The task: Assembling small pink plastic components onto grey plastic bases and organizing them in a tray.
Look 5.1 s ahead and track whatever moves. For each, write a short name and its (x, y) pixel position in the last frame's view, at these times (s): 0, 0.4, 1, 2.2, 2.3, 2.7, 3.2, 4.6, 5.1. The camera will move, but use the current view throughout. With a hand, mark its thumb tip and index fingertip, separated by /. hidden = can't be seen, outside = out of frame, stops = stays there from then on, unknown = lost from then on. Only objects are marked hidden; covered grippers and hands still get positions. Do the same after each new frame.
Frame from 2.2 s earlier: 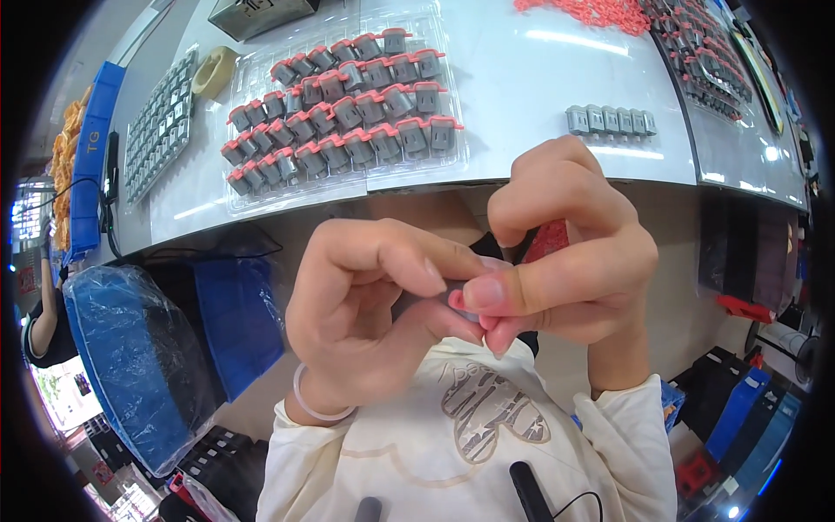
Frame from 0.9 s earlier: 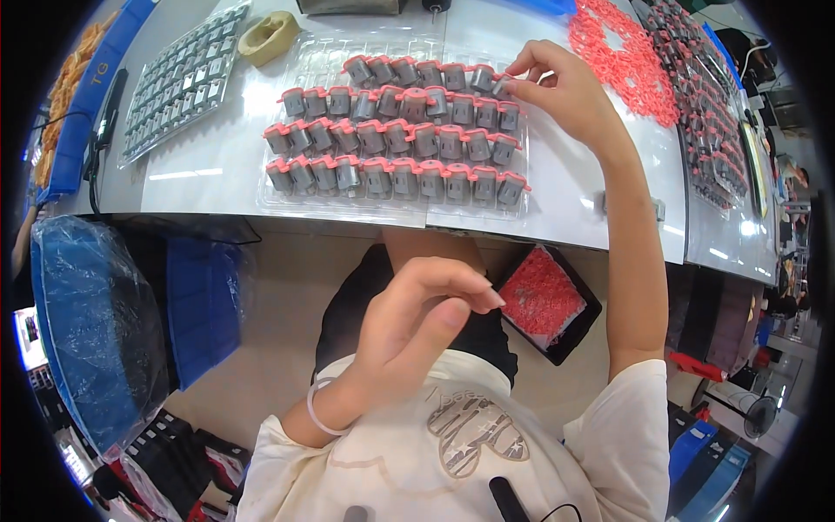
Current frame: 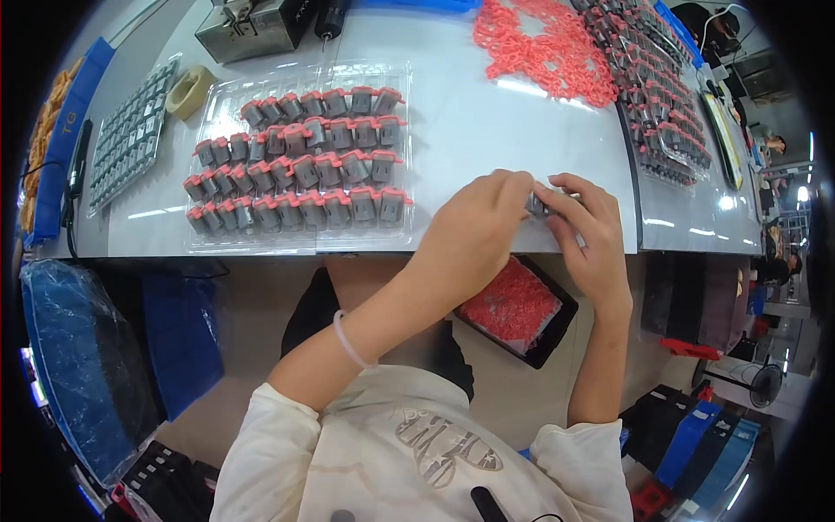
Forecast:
grey plastic base: (530, 204) (428, 314) (370, 326) (361, 312) (365, 317) (371, 366) (370, 373) (250, 114) (239, 119)
pink plastic clip: hidden hidden hidden (417, 204) (361, 317) (378, 365) (375, 370) (237, 111) (236, 110)
left hand: (524, 223)/(525, 194) (430, 337)/(439, 294) (370, 342)/(379, 309) (351, 329)/(357, 291) (366, 333)/(361, 291) (369, 393)/(374, 340) (374, 390)/(372, 354) (276, 329)/(276, 294) (293, 340)/(297, 319)
right hand: (563, 224)/(549, 193) (554, 69)/(541, 52) (535, 42)/(527, 30) (448, 181)/(435, 167) (399, 298)/(380, 285) (384, 388)/(383, 357) (380, 399)/(380, 368) (246, 110)/(258, 99) (429, 132)/(416, 96)

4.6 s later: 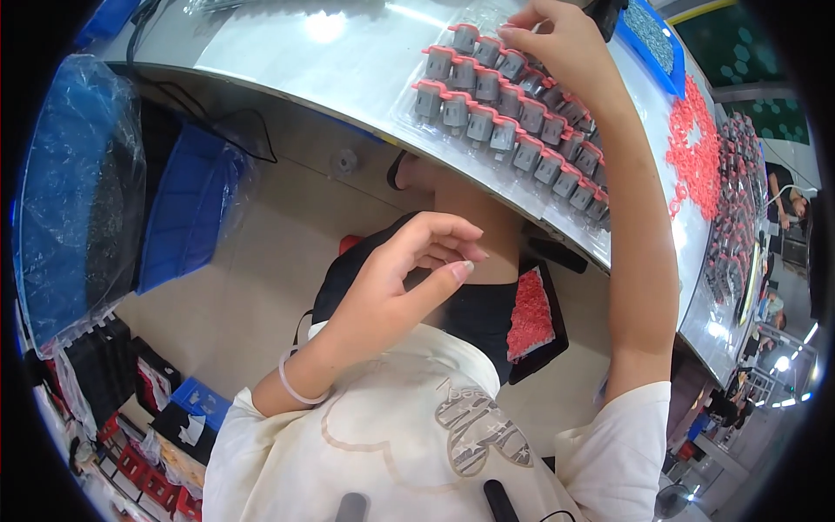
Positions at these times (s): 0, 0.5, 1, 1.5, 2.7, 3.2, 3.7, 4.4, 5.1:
grey plastic base: (663, 266) (663, 266) (666, 273) (668, 279) (593, 343) (577, 353) (571, 371) (576, 306) (493, 32)
pink plastic clip: hidden hidden hidden hidden (591, 365) (587, 357) (581, 374) (590, 308) (490, 21)
left hand: (463, 272)/(474, 233) (461, 289)/(470, 267) (637, 307)/(659, 274) (636, 278)/(660, 266) (567, 360)/(582, 321) (563, 376)/(580, 330) (572, 396)/(569, 351) (572, 339)/(572, 249) (502, 265)/(517, 233)
right hand: (514, 34)/(523, 34) (671, 195)/(672, 164) (657, 292)/(669, 271) (657, 283)/(666, 269) (591, 377)/(604, 359) (568, 384)/(594, 360) (563, 404)/(583, 379) (562, 341)/(598, 284) (492, 17)/(498, 12)

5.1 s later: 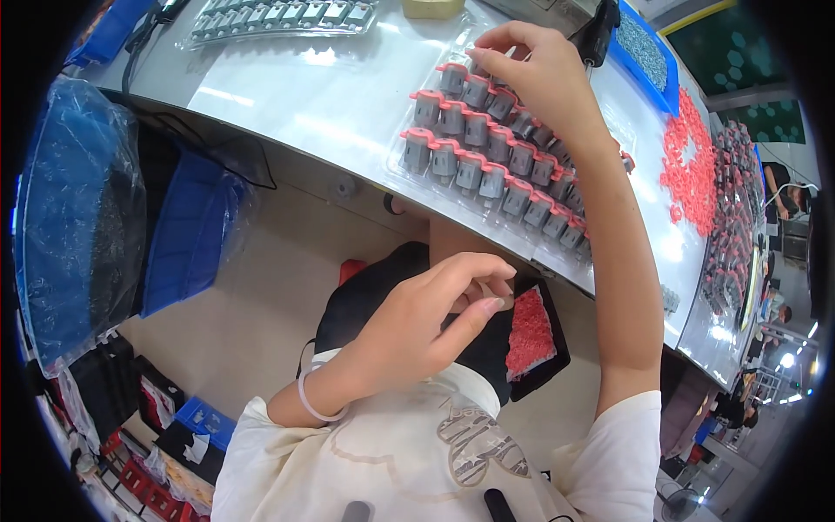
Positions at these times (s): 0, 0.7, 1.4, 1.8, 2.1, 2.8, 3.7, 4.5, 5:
grey plastic base: (480, 65) (463, 59) stops
grey plastic base: (660, 293) (660, 293) (644, 292) (624, 334) (560, 367) (584, 351) (558, 399) (530, 347) (563, 169)
pink plastic clip: hidden hidden hidden hidden (665, 201) (607, 352) (568, 394) (547, 350) (571, 157)
left hand: (491, 307)/(506, 274) (528, 337)/(542, 326) (629, 303)/(648, 279) (612, 353)/(624, 316) (550, 377)/(560, 346) (578, 367)/(573, 321) (552, 412)/(573, 381) (529, 372)/(533, 315) (469, 308)/(475, 244)
right hand: (479, 49)/(486, 41) (671, 297)/(677, 275) (642, 308)/(659, 289) (668, 295)/(681, 279) (674, 206)/(678, 207) (613, 357)/(615, 346) (563, 428)/(573, 396) (541, 390)/(558, 331) (569, 192)/(566, 150)

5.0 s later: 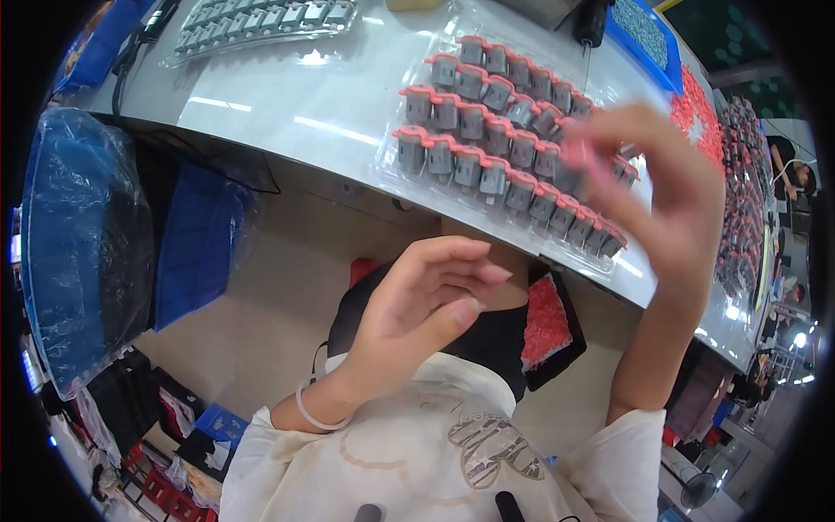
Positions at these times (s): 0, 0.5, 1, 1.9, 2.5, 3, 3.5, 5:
grey plastic base: (570, 163) (449, 39) (460, 41) hidden hidden (346, 263) (339, 285) (477, 390)
pink plastic clip: (578, 149) (447, 28) (460, 22) (460, 22) (460, 22) (460, 22) (461, 18) (494, 380)
left hand: (477, 313)/(481, 245) (438, 296)/(448, 266) (448, 315)/(457, 294) (412, 278)/(423, 260) (371, 274)/(383, 259) (341, 287)/(370, 242) (334, 301)/(373, 274) (481, 388)/(485, 356)
right hand: (578, 187)/(573, 141) (449, 36)/(455, 25) (549, 69)/(541, 48) (436, 38)/(471, 31) (462, 31)/(474, 21) (368, 270)/(374, 225) (468, 23)/(477, 19) (488, 421)/(504, 378)

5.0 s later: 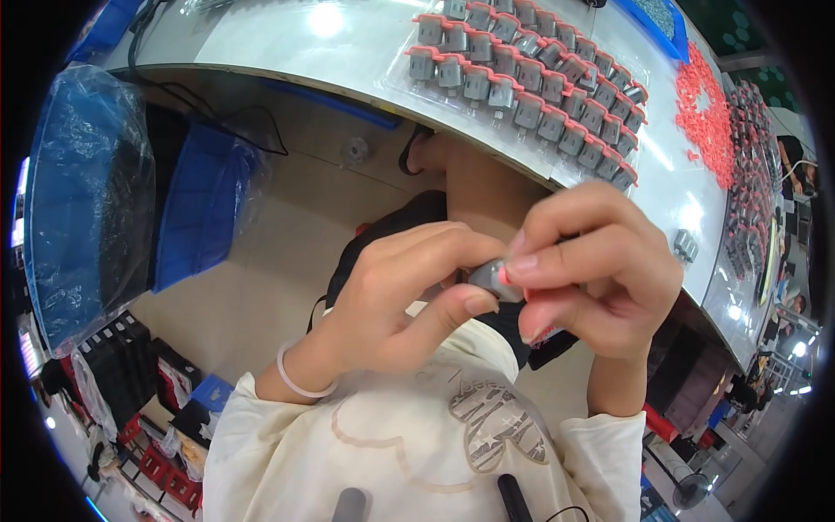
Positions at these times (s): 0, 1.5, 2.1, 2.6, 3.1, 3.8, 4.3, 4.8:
grey plastic base: (489, 279) (493, 226) outside outside stops
grey plastic base: (683, 239) (683, 239) (683, 239) (683, 239) (670, 233) (663, 229) (646, 229) (617, 230)
grey plastic base: (691, 245) (691, 245) (691, 245) (691, 245) (682, 244) (677, 238) (675, 222) (664, 203)
grey plastic base: hidden hidden hidden hidden (686, 253) (682, 248) (680, 233) (670, 216)
pink plastic clip: (508, 277) (504, 224) outside outside stops
left hand: (492, 299)/(495, 263) (476, 270)/(494, 222) (382, 202)/(400, 213) (417, 224)/(408, 252) (652, 285)/(659, 262) (648, 236)/(670, 217) (647, 224)/(670, 206) (629, 248)/(665, 215)
right hand: (501, 329)/(520, 264) (506, 240)/(518, 171) outside (669, 125)/(666, 98) (669, 252)/(683, 226) (657, 243)/(671, 217) (652, 226)/(665, 202) (689, 186)/(695, 163)

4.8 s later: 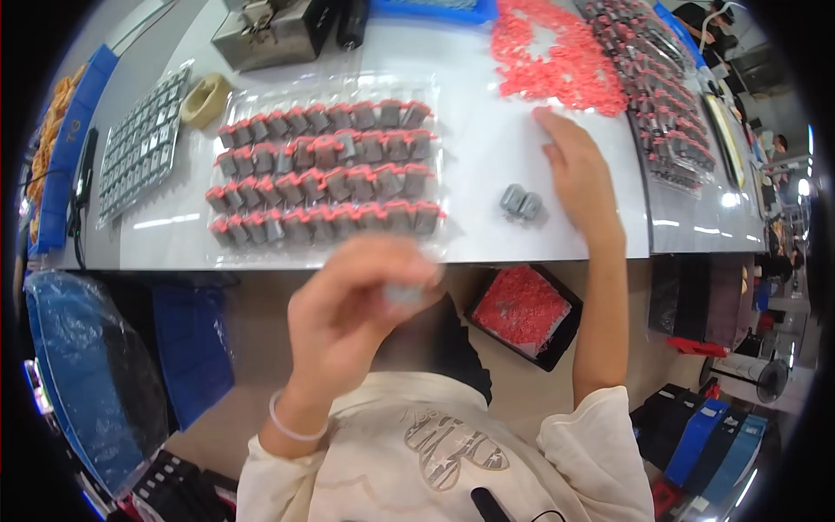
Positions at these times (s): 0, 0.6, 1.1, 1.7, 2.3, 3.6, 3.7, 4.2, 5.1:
grey plastic base: (403, 292) (386, 348) (402, 357) (407, 362) (417, 386) (414, 91) stops
grey plastic base: (514, 200) (514, 200) (514, 200) (514, 200) (514, 200) (514, 200) (512, 201) (506, 205) (494, 212)
pink plastic clip: (540, 112) (582, 218) (543, 299) (420, 357) (428, 381) (415, 79) stops
left hand: (410, 309)/(417, 265) (390, 365)/(387, 318) (402, 370)/(404, 334) (417, 373)/(419, 334) (435, 397)/(417, 371) (487, 295)/(501, 267) (506, 254)/(537, 216) (504, 237)/(526, 197) (504, 230)/(505, 206)
right hand: (552, 149)/(546, 119) (587, 238)/(579, 222) (529, 299)/(532, 285) (419, 393)/(429, 352) (433, 397)/(435, 383) (485, 73)/(473, 61) (537, 93)/(525, 78) (533, 70)/(527, 58) (586, 91)/(584, 86)

